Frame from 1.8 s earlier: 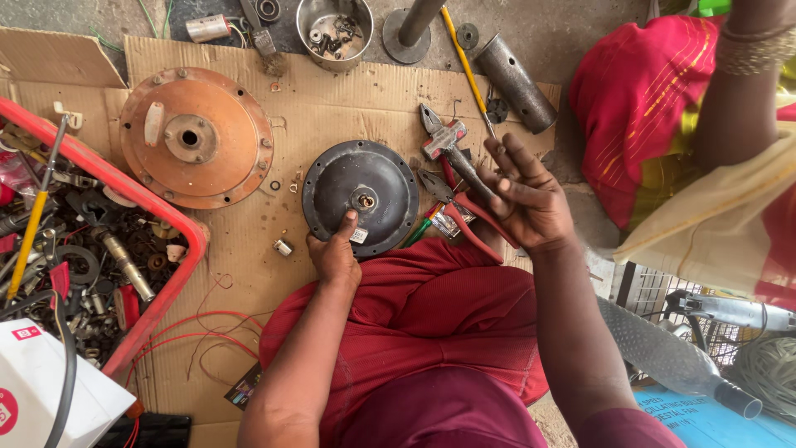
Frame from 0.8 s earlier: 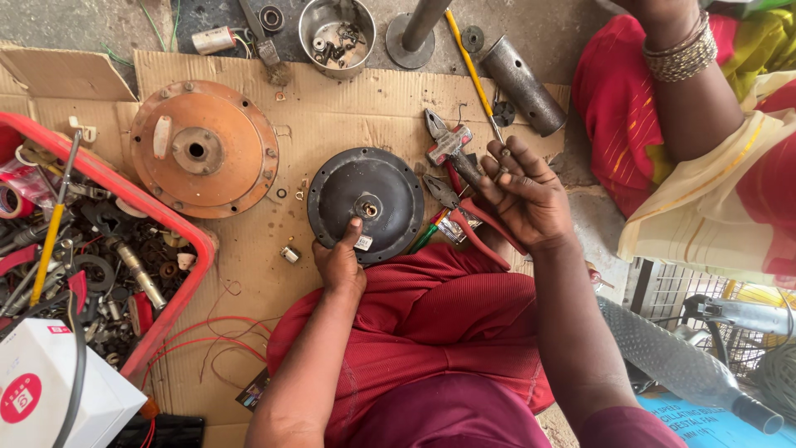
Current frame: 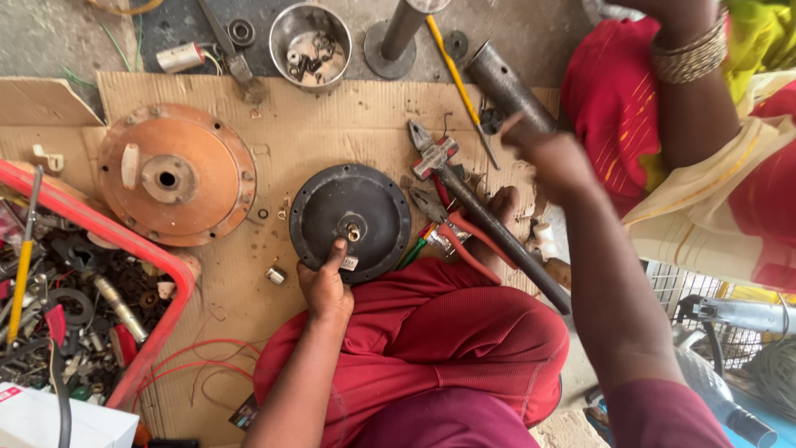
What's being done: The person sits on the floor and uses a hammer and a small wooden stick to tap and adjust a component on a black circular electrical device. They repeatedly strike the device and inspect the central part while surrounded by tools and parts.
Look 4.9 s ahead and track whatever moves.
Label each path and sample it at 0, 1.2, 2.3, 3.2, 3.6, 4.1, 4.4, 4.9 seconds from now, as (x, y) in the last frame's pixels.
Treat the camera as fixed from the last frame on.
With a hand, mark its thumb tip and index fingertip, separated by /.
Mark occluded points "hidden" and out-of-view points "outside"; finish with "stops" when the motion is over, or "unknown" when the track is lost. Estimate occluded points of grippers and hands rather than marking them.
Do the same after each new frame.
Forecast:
right hand: (518, 116)/(507, 127) (415, 255)/(409, 244) (412, 254)/(409, 245) (408, 256)/(418, 246) (409, 256)/(415, 247) (406, 255)/(421, 242) (405, 248)/(420, 242) (406, 241)/(419, 243)

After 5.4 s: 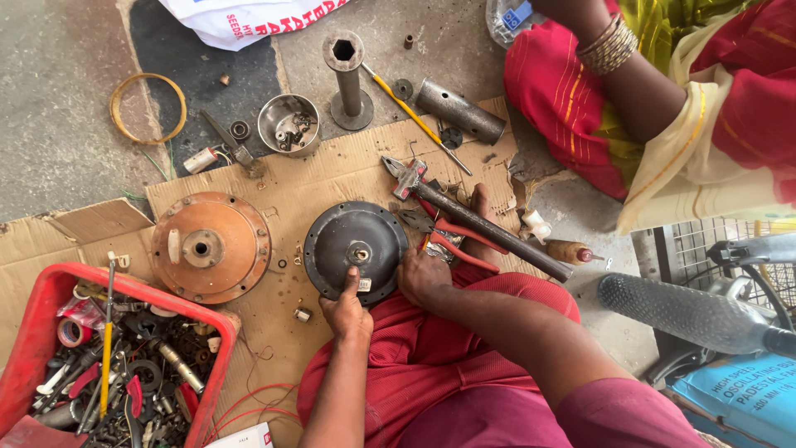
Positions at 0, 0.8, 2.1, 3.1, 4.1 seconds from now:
left hand: (352, 270)/(333, 275) (349, 270)/(332, 274) (266, 325)/(366, 275) (366, 290)/(316, 257) (377, 272)/(320, 248)
right hand: (398, 266)/(411, 258) (396, 263)/(411, 258) (391, 286)/(381, 285) (456, 183)/(454, 177) (418, 257)/(413, 246)

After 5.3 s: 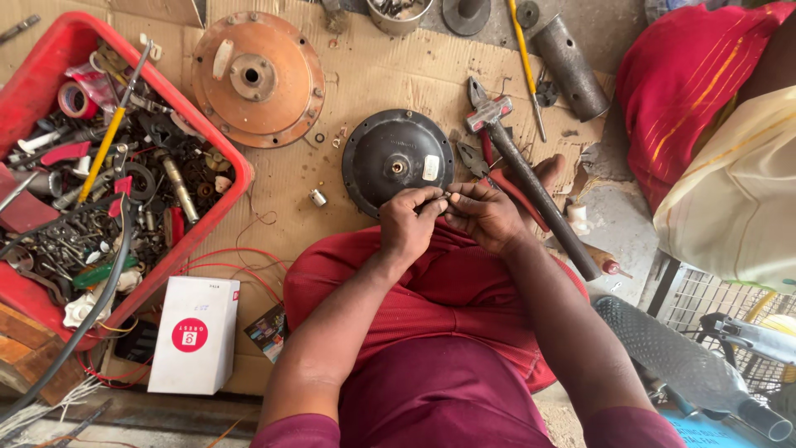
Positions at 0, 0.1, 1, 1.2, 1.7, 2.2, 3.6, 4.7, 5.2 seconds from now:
left hand: (443, 201)/(440, 187) (442, 199)/(440, 189) (435, 184)/(440, 204) (434, 182)/(436, 202) (431, 181)/(428, 203) (417, 191)/(421, 207) (345, 171)/(343, 169) stops
right hand: (459, 196)/(448, 188) (460, 195)/(449, 188) (456, 196)/(446, 191) (459, 193)/(451, 189) (474, 166)/(464, 153) (462, 188)/(453, 184) (431, 186)/(434, 188) stops

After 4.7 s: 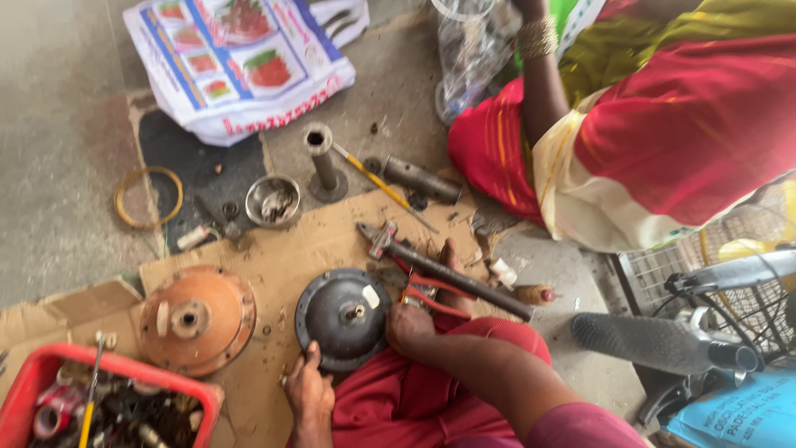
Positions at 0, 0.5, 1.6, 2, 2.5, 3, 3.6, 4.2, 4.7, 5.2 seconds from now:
black circular motor housing: (345, 319) (342, 320) (342, 316) (343, 321) (338, 310) (341, 300) (342, 313) (340, 310) stops
left hand: (311, 346)/(312, 342) (309, 348)/(308, 344) (312, 345)/(312, 339) (307, 349)/(307, 338) (344, 349)/(293, 320) (349, 296)/(301, 338) (337, 333)/(324, 333) (335, 332)/(319, 330) (331, 331)/(315, 330) (328, 332)/(312, 330)
right hand: (386, 316)/(395, 316) (389, 321)/(396, 320) (392, 310)/(399, 315) (399, 304)/(400, 299) (490, 211)/(496, 212) (480, 209)/(477, 201) (395, 295)/(391, 285) (388, 292)/(385, 286) (383, 292)/(386, 291) (377, 288)/(384, 285)

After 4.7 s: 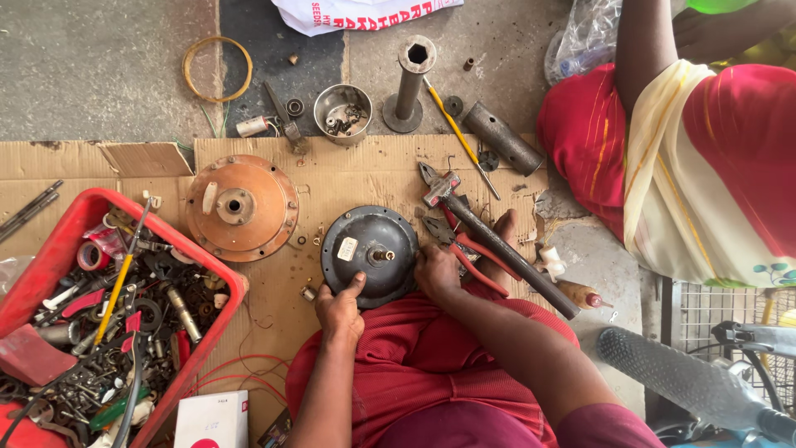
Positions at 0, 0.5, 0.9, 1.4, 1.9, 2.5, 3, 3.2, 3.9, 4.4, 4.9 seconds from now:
black circular motor housing: (371, 255) (370, 256) (370, 260) (368, 255) (370, 254) (371, 252) (370, 250) (369, 254) (381, 253) (387, 245) (360, 238)
left hand: (362, 275)/(346, 269) (359, 274)/(343, 268) (360, 276)/(344, 268) (359, 274)/(343, 266) (359, 275)/(344, 271) (360, 273)/(343, 266) (361, 267)/(340, 260) (368, 275)/(343, 266) (375, 268)/(342, 273) (381, 259)/(348, 265) (359, 261)/(360, 258)
right hand: (420, 252)/(422, 253) (415, 247)/(422, 246) (414, 248)/(425, 247) (414, 250)/(420, 245) (416, 252)/(421, 245) (417, 250)/(422, 243) (419, 247)/(426, 244) (417, 257)/(424, 254) (431, 251)/(436, 244) (511, 258)/(509, 249) (539, 432)/(542, 434)

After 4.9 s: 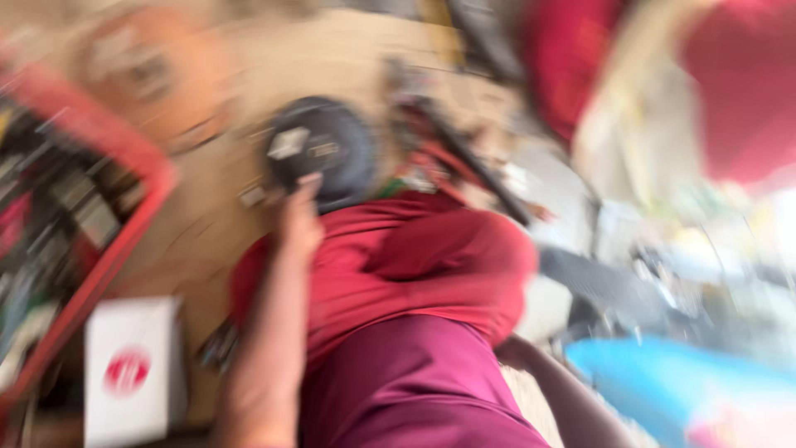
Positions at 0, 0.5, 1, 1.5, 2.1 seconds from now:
black circular motor housing: (318, 152) (326, 155) (340, 149) stops
green-handled screwdriver: (391, 188) (391, 188) (405, 186) (418, 185) (454, 193)
left hand: (315, 179)/(317, 175) (302, 181)/(290, 167) (308, 167)/(313, 159) (261, 297)/(233, 303) (268, 330)/(235, 354)
right hand: (473, 356)/(475, 357) (483, 355)/(484, 353) (476, 194)/(463, 172) (422, 173)/(423, 167) (450, 178)/(443, 151)

